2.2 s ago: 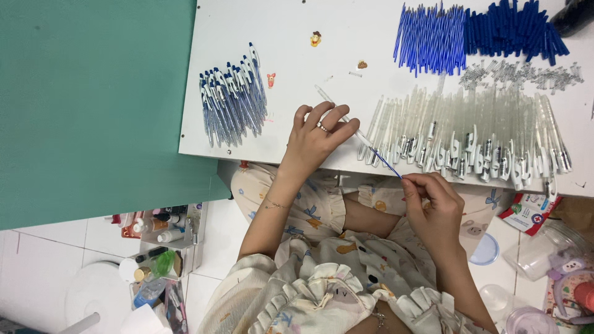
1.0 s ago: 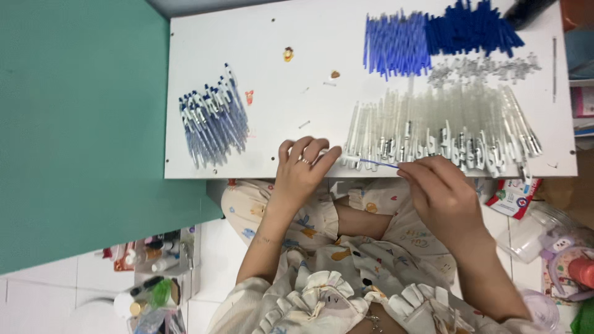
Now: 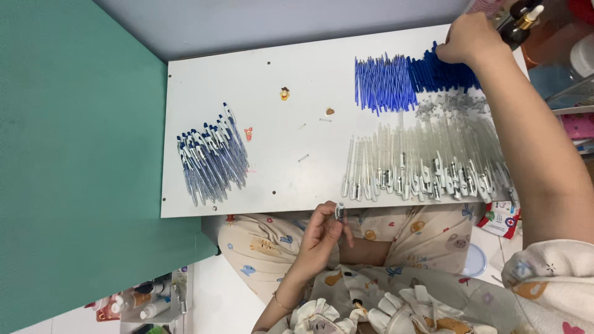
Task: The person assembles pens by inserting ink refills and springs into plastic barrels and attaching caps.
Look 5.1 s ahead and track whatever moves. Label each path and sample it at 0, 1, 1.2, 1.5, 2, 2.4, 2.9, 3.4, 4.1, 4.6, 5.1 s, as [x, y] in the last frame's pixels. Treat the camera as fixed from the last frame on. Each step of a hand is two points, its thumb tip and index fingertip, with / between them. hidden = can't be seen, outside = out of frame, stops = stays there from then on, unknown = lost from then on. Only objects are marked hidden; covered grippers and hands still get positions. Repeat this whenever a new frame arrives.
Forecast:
clear pen barrel with white clip: [340, 214] [374, 199] [383, 205] [392, 212] [393, 214] [394, 219] [392, 222] [390, 224] [374, 215] [190, 179] hidden
dark blue pen plunger cap: hidden [411, 161] [389, 185] [382, 194] [377, 195] [385, 194] [383, 194] [381, 205] [374, 181] hidden hidden
left hand: [339, 224]/[342, 215] [374, 206]/[366, 193] [386, 215]/[379, 200] [394, 220]/[385, 204] [397, 222]/[388, 209] [397, 225]/[387, 218] [394, 231]/[389, 220] [391, 236]/[386, 224] [376, 231]/[368, 217] [188, 179]/[187, 176] [196, 155]/[197, 162]
right hand: [438, 49]/[455, 48] [403, 167]/[380, 161] [381, 198]/[372, 195] [377, 210]/[363, 199] [377, 215]/[367, 190] [378, 211]/[379, 196] [379, 215]/[373, 202] [384, 209]/[361, 195] [381, 198]/[353, 180] [412, 219]/[408, 199] [412, 225]/[408, 212]

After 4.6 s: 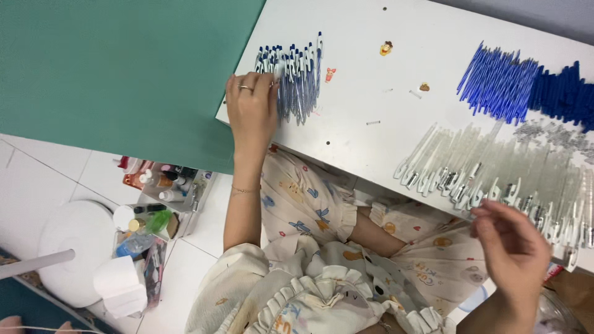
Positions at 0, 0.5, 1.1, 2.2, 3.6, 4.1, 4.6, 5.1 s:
small metal spring: [373, 122] [373, 122] [377, 124] [381, 120] [367, 111] [371, 130] hidden hidden
blue ink refill: hidden hidden hidden [451, 105] [366, 93] [354, 107] [368, 125] [417, 150]
clear pen barrel with white clip: hidden hidden [420, 149] [420, 149] [424, 146] [400, 166] [398, 165] [407, 166]
left hand: [274, 84]/[275, 80] [282, 68]/[279, 76] [372, 124]/[370, 123] [373, 121]/[375, 122] [366, 115]/[370, 111] [368, 127]/[371, 123] [382, 144]/[385, 139] [405, 168]/[411, 147]
right hand: [477, 223]/[485, 203] [470, 230]/[472, 216] [461, 203]/[456, 190] [506, 103]/[483, 108] [404, 177]/[399, 172] [391, 167]/[387, 164] [383, 156]/[389, 150] [400, 170]/[406, 160]

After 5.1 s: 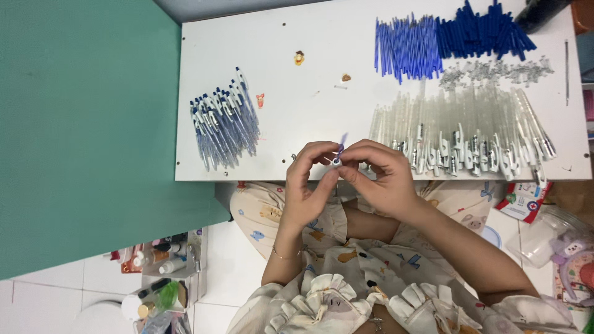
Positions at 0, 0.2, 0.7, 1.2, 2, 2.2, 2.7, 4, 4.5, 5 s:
clear pen barrel with white clip: [336, 165] [346, 167] [343, 175] [343, 175] [366, 175] [366, 175] [368, 181] [372, 191] [381, 205] [374, 203]
dark blue pen plunger cap: hidden hidden hidden hidden [432, 159] [425, 171] [425, 183] [421, 189] [437, 176] [422, 168]
left hand: [338, 167]/[335, 145] [346, 176]/[355, 167] [343, 185]/[348, 182] [346, 184]/[354, 178] [367, 176]/[380, 161] [357, 173]/[374, 161] [354, 178]/[377, 166] [343, 185]/[378, 172] [377, 211]/[398, 189] [373, 210]/[396, 190]
right hand: [336, 169]/[336, 159] [354, 159]/[347, 149] [498, 55]/[517, 57] [513, 53]/[527, 51] [456, 157]/[448, 144] [452, 173]/[442, 164] [458, 189]/[439, 179] [467, 180]/[423, 186] [438, 180]/[411, 157] [427, 170]/[397, 147]

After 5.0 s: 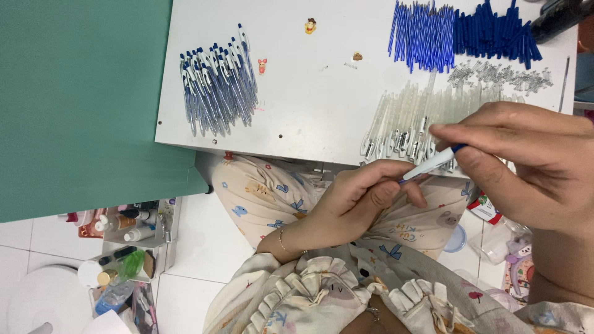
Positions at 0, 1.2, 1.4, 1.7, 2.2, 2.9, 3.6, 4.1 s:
blue ink refill: hidden hidden hidden hidden hidden [359, 13] [417, 170] [408, 174]
left hand: [397, 186]/[422, 168] [242, 81]/[238, 70] [326, 78]/[334, 64] [335, 74]/[341, 72] [388, 34]/[375, 31] [345, 50]/[344, 47] [389, 147]/[411, 146] [398, 155]/[420, 161]
right hand: [465, 150]/[436, 123] [403, 200]/[396, 187] [396, 202]/[387, 190] [400, 207]/[392, 196] [399, 211]/[391, 200] [400, 206]/[391, 195] [405, 179]/[394, 191] [399, 183]/[387, 179]

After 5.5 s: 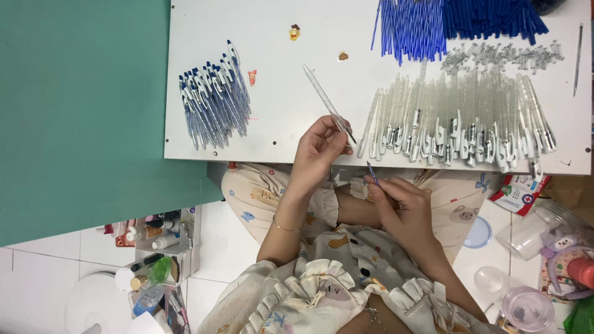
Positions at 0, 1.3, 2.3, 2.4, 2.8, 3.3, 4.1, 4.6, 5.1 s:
blue ink refill: [372, 173] hidden [325, 163] [325, 162] [342, 167] [337, 162] [338, 145] [347, 151] [338, 158]
clear pen barrel with white clip: [329, 105] [317, 157] [328, 163] [330, 162] [352, 165] [348, 160] [350, 145] [361, 151] [354, 158]
dark blue pen plunger cap: hidden hidden [549, 0] outside [439, 134] [426, 148] [476, 147] [466, 159] [459, 167]
left hand: [344, 134]/[346, 124] [327, 162]/[325, 159] [346, 166]/[340, 162] [352, 163]/[343, 159] [373, 160]/[355, 156] [375, 164]/[360, 155] [379, 161]/[362, 153] [391, 172]/[375, 161] [389, 177]/[372, 165]
right hand: [371, 186]/[365, 180] [530, 17]/outside [551, 14]/[564, 21] [562, 3]/[568, 7] [483, 132]/[471, 114] [514, 178]/[456, 135] [522, 195]/[510, 155] [494, 189]/[469, 168] [482, 196]/[462, 179]

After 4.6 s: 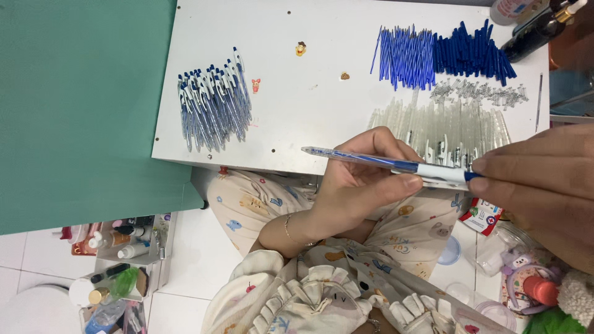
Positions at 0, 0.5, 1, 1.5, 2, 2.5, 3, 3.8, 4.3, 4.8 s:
blue ink refill: [376, 161] [367, 167] [362, 170] [355, 179] [344, 171] [173, 129] hidden hidden hidden hidden
clear pen barrel with white clip: [383, 163] [376, 169] [370, 171] [364, 181] [351, 172] [175, 129] hidden hidden hidden hidden
dark blue pen plunger cap: [473, 176] [467, 183] [463, 186] [464, 190] [439, 181] [218, 128] hidden hidden hidden hidden
pile of assembled pens: [214, 103] [214, 103] [214, 103] [214, 103] [214, 103] [214, 103] [214, 103] [218, 88] [219, 94] [219, 94]
small bunch of blue ink refills: hidden hidden hidden hidden hidden hidden hidden [380, 54] [380, 54] [386, 42]
left hand: [418, 183]/[402, 171] [416, 187]/[399, 176] [411, 190]/[392, 177] [406, 197]/[386, 176] [384, 181]/[370, 164] [199, 131]/[169, 130] [199, 95]/[214, 95] [239, 94]/[189, 76] [378, 88]/[368, 69] [377, 55]/[375, 55]
right hand: [495, 203]/[477, 184] [484, 209]/[471, 193] [521, 228]/[473, 186] [518, 227]/[476, 181] [474, 234]/[450, 188] [360, 227]/[353, 223] [363, 216]/[357, 212] [356, 209]/[351, 204] stops

